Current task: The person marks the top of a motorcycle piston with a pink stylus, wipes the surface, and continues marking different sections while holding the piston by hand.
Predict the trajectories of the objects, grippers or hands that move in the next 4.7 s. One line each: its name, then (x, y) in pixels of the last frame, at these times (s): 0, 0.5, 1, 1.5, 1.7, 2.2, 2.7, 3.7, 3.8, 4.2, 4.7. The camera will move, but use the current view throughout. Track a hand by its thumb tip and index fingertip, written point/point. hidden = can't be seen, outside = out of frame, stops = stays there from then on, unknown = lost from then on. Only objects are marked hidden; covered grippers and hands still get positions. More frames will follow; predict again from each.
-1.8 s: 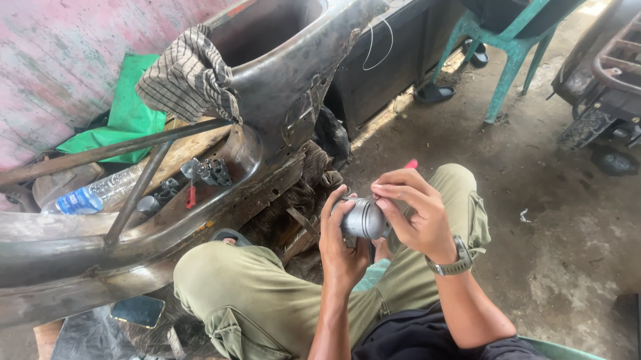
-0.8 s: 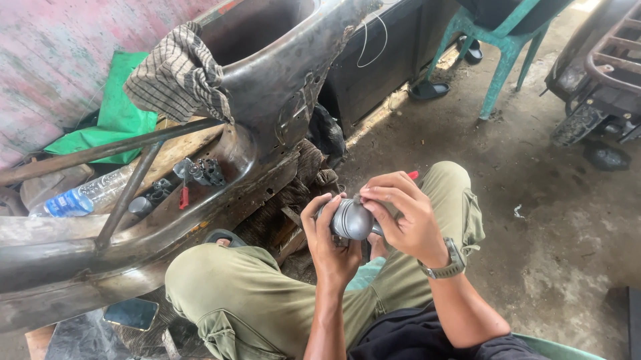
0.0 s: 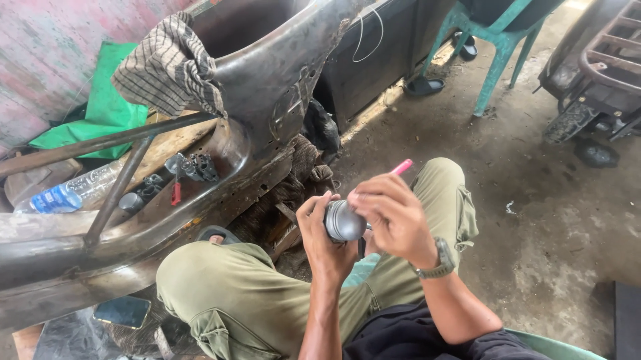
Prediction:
pink stylus: (397, 172) (398, 173) (400, 175) (405, 176) (399, 174) (403, 191) (407, 200) (397, 170) (380, 179) (388, 166) (382, 159)
left hand: (354, 217)/(330, 197) (361, 225)/(329, 199) (350, 217)/(329, 199) (356, 222)/(324, 193) (352, 220)/(328, 197) (351, 217)/(330, 198) (352, 221)/(332, 201) (344, 219)/(327, 200) (343, 220)/(328, 200) (349, 217)/(324, 201) (347, 214)/(319, 203)
right hand: (358, 207)/(352, 205) (359, 206)/(353, 202) (359, 206)/(353, 202) (360, 199)/(354, 195) (359, 207)/(352, 205) (354, 212)/(346, 208) (352, 215)/(352, 216) (352, 210)/(340, 206) (359, 194)/(347, 189) (348, 201)/(334, 204) (341, 195)/(332, 196)

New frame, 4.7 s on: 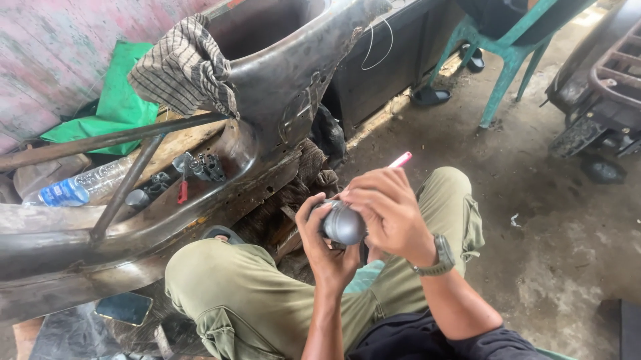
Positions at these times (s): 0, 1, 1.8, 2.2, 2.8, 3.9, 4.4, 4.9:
silver motorcycle piston: (344, 223) (344, 221) (351, 219) (351, 217) (334, 222) (335, 229) (336, 234) (326, 229)
pink stylus: (395, 166) (409, 174) (414, 184) (422, 181) (400, 193) (402, 189) (401, 198) (390, 199)
left hand: (356, 220)/(328, 207) (356, 228)/(327, 201) (345, 228)/(345, 200) (353, 236)/(333, 192) (328, 226)/(331, 203) (316, 228)/(325, 207) (315, 227)/(326, 206) (291, 224)/(316, 202)
right hand: (353, 200)/(343, 200) (351, 198)/(343, 201) (372, 204)/(359, 195) (377, 198)/(365, 191) (350, 220)/(350, 226) (356, 218)/(350, 218) (359, 217)/(350, 212) (366, 209)/(357, 198)

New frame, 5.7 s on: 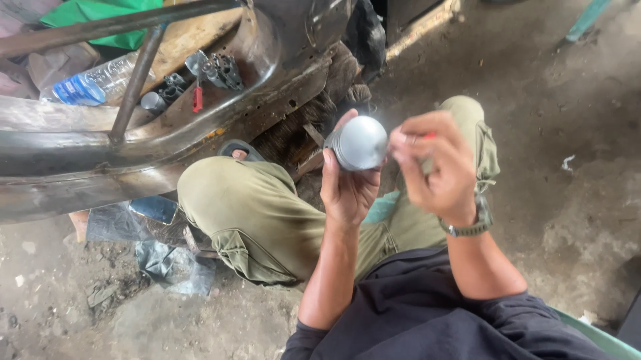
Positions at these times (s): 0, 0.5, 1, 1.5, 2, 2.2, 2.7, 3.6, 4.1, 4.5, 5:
silver motorcycle piston: (359, 143) (363, 150) (359, 156) (353, 153) (358, 161) (357, 159) (360, 155) (379, 152) (383, 154) (372, 154) (373, 154)
pink stylus: (425, 136) (429, 139) (419, 142) (445, 117) (412, 143) (415, 144) (414, 138) (467, 98) (440, 126) (432, 124) (430, 128)
left hand: (322, 154)/(346, 112) (319, 154)/(343, 119) (314, 151)/(351, 119) (309, 149)/(348, 117) (320, 152)/(350, 124) (322, 152)/(346, 118) (335, 149)/(349, 119) (351, 150)/(366, 111) (363, 161)/(383, 116) (357, 170)/(361, 114) (363, 167)/(361, 114)
right hand: (396, 147)/(394, 139) (406, 148)/(400, 144) (403, 150)/(395, 147) (398, 156)/(392, 157) (400, 150)/(394, 151) (404, 151)/(397, 153) (405, 150)/(398, 151) (416, 146)/(420, 162) (429, 137)/(420, 141) (422, 137)/(411, 137) (418, 143)/(412, 137)

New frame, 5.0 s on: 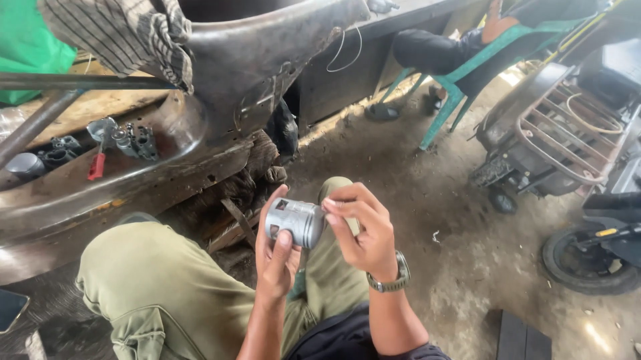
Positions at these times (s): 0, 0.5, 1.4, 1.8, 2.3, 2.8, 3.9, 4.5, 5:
pink stylus: (340, 201) (339, 204) (347, 184) (333, 186) (337, 185) (343, 184) (348, 183) (347, 187) (349, 189)
right hand: (332, 213)/(327, 208) (333, 210)/(334, 221) (338, 209)/(329, 208) (336, 214)/(329, 212) (333, 224)/(328, 220) (339, 224)/(334, 219) (328, 233)/(322, 233) (325, 228)/(322, 232) (322, 236)/(319, 235)

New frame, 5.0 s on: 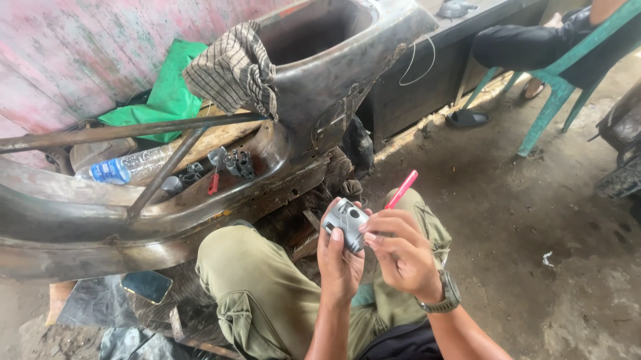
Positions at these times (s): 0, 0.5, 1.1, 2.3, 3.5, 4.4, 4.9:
silver motorcycle piston: (347, 224) (343, 226) (334, 228) (344, 224) (352, 229) (346, 242) (349, 244)
pink stylus: (397, 197) (401, 202) (393, 203) (390, 219) (419, 206) (409, 209) (418, 205)
left hand: (336, 231)/(339, 202) (334, 234)/(335, 206) (326, 231)/(328, 207) (336, 235)/(334, 203) (339, 244)/(332, 209) (331, 239)/(333, 212) (339, 239)/(339, 213)
right hand: (372, 242)/(368, 241) (370, 240)/(369, 242) (363, 247)/(357, 246) (381, 230)/(380, 226) (388, 228)/(384, 226) (375, 241)/(377, 251) (382, 228)/(378, 229)

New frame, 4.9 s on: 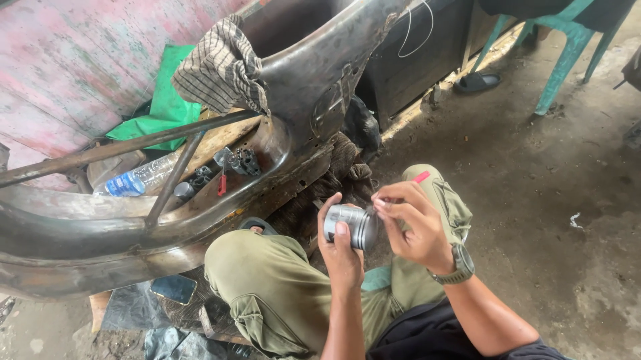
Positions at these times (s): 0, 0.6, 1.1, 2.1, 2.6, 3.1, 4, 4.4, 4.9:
pink stylus: (415, 181) (396, 181) (396, 178) (397, 185) (401, 183) (398, 182) (393, 186) (390, 188) (388, 210)
left hand: (339, 224)/(338, 197) (337, 221)/(339, 198) (335, 224)/(337, 199) (344, 218)/(345, 196) (344, 220)/(346, 195) (343, 221)/(345, 195) (345, 222)/(346, 195) (341, 224)/(345, 196) (326, 220)/(350, 194)
right hand: (379, 208)/(375, 209) (375, 216)/(370, 212) (377, 215)/(371, 214) (385, 219)/(380, 217) (383, 220)/(376, 215) (378, 221)/(374, 218) (381, 213)/(377, 213) (378, 218)/(371, 218) (383, 220)/(376, 216)

